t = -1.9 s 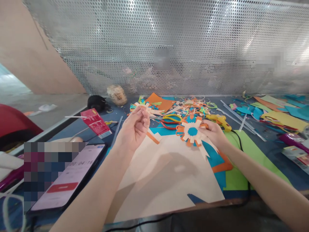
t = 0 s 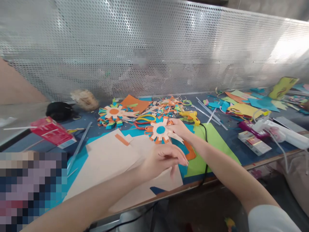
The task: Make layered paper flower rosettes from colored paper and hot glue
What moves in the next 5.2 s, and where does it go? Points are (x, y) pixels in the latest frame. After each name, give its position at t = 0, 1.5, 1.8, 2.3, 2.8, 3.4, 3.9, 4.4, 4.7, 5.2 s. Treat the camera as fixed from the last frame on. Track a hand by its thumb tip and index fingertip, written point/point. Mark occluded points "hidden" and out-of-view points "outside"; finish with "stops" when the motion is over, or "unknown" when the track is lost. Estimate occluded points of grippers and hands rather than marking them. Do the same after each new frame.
left hand: (185, 161)/(184, 167) (177, 154)/(172, 154) (177, 154)/(168, 148) (180, 156)/(178, 147) (183, 164)/(180, 157) (186, 176)/(190, 176) (188, 176)/(194, 174) (182, 172)/(192, 171) (186, 172)/(193, 168) (188, 184)/(197, 178)

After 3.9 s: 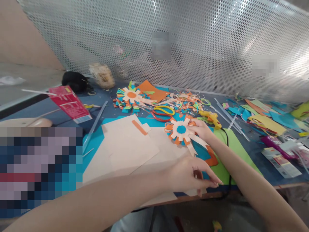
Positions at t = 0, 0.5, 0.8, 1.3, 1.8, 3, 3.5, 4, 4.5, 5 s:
paper rosette with blue center: (181, 130) (181, 129) (181, 129) (181, 130) (181, 125) (186, 121) (171, 134) (172, 137) stops
left hand: (219, 188)/(221, 186) (209, 179)/(222, 182) (217, 183)/(223, 179) (217, 196)/(225, 190) (212, 191)/(224, 199) (222, 191)/(221, 196) (221, 194)/(223, 200) (223, 201)/(223, 207) (227, 211)/(222, 216) (216, 229)/(217, 231)
right hand: (187, 127)/(188, 128) (187, 127)/(187, 127) (187, 128)/(187, 127) (187, 128)/(187, 128) (188, 125)/(189, 124) (192, 122)/(194, 119) (180, 132)/(181, 133) (186, 128)/(178, 124) (191, 119)/(185, 116) unknown

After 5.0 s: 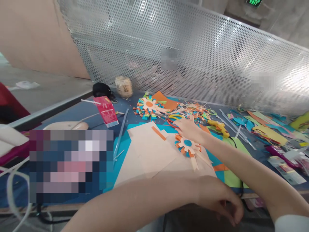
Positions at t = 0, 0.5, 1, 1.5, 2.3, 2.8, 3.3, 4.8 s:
paper rosette with blue center: (188, 143) (188, 143) (193, 154) stops
left hand: (235, 224)/(236, 225) (235, 229)/(237, 228) (232, 229)/(233, 227) outside/(232, 231) (237, 197)/(235, 174) (229, 157)/(226, 162) (246, 179)/(247, 170) (185, 128)/(182, 129)

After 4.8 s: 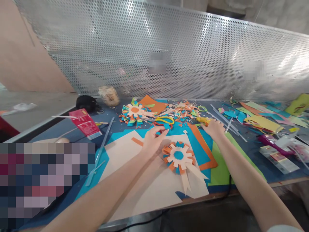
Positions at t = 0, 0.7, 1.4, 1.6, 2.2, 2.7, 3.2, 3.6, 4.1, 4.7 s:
yellow hot glue gun: (207, 121) (208, 110) (204, 108) (204, 108) (202, 110) (204, 108) (205, 108) (209, 108) (212, 102) (200, 107)
blue paper strip: hidden hidden hidden hidden hidden hidden (183, 112) (181, 112) (177, 114) (171, 116)
left hand: (168, 129)/(167, 131) (169, 131)/(167, 132) (183, 114)/(184, 115) (184, 115)/(185, 116) (177, 115)/(179, 118) (182, 122)/(181, 122) (184, 116)/(181, 118) (183, 116)/(179, 117) unknown
right hand: (202, 123)/(213, 121) (204, 117)/(215, 110) (202, 116)/(210, 109) (201, 116)/(209, 110) (201, 118)/(208, 111) (202, 116)/(208, 110) (201, 116)/(209, 110) (205, 115)/(213, 110) (211, 113)/(217, 105) (197, 117)/(205, 109)

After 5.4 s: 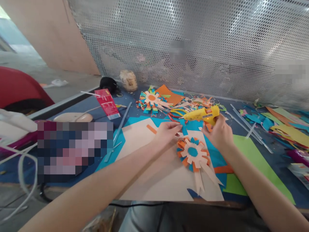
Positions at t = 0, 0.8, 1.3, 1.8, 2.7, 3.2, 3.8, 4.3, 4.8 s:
paper rosette with blue center: (193, 152) (193, 152) (193, 152) (193, 152) (193, 154) (194, 135) (192, 136) (191, 135) (199, 130)
yellow hot glue gun: (204, 114) (204, 113) (204, 113) (211, 111) (217, 123) stops
blue paper strip: (183, 127) (182, 125) (181, 124) (181, 123) (175, 119) (177, 116) (181, 124) (183, 127) (187, 142)
left hand: (183, 126)/(184, 129) (183, 124)/(182, 127) (182, 123)/(182, 126) (180, 124)/(182, 122) (175, 120)/(176, 117) (174, 116)/(177, 114) (181, 121)/(183, 121) (182, 125)/(186, 124) (186, 136)/(194, 143)
right hand: (205, 124)/(213, 113) (207, 124)/(213, 113) (208, 122)/(213, 112) (207, 123)/(216, 116) (192, 146)/(197, 141) (199, 132)/(203, 129) (196, 135)/(199, 127) (202, 137)/(203, 138) (208, 145)/(205, 151)

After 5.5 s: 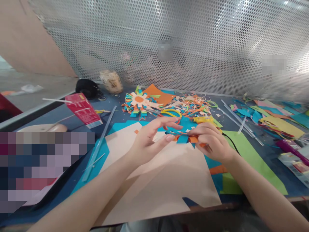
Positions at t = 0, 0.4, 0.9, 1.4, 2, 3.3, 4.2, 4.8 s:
paper rosette with blue center: (186, 135) (182, 138) (181, 138) (181, 139) (184, 134) (189, 127) (174, 123) (167, 120)
yellow hot glue gun: (207, 121) (207, 121) (207, 121) (207, 121) (207, 121) (207, 121) (206, 120) (205, 107)
blue paper strip: (183, 139) (184, 125) (184, 121) (184, 121) (193, 155) (193, 151) (184, 138) (179, 130)
left hand: (175, 135)/(179, 123) (179, 136)/(178, 126) (176, 132)/(175, 129) (176, 131)/(175, 124) (180, 152)/(187, 153) unknown
right hand: (196, 141)/(197, 147) (191, 136)/(195, 134) (189, 135)/(188, 127) (187, 135)/(187, 130) (194, 140)/(191, 139) (198, 136)/(194, 142) (205, 123)/(214, 124) (205, 117)/(213, 109)

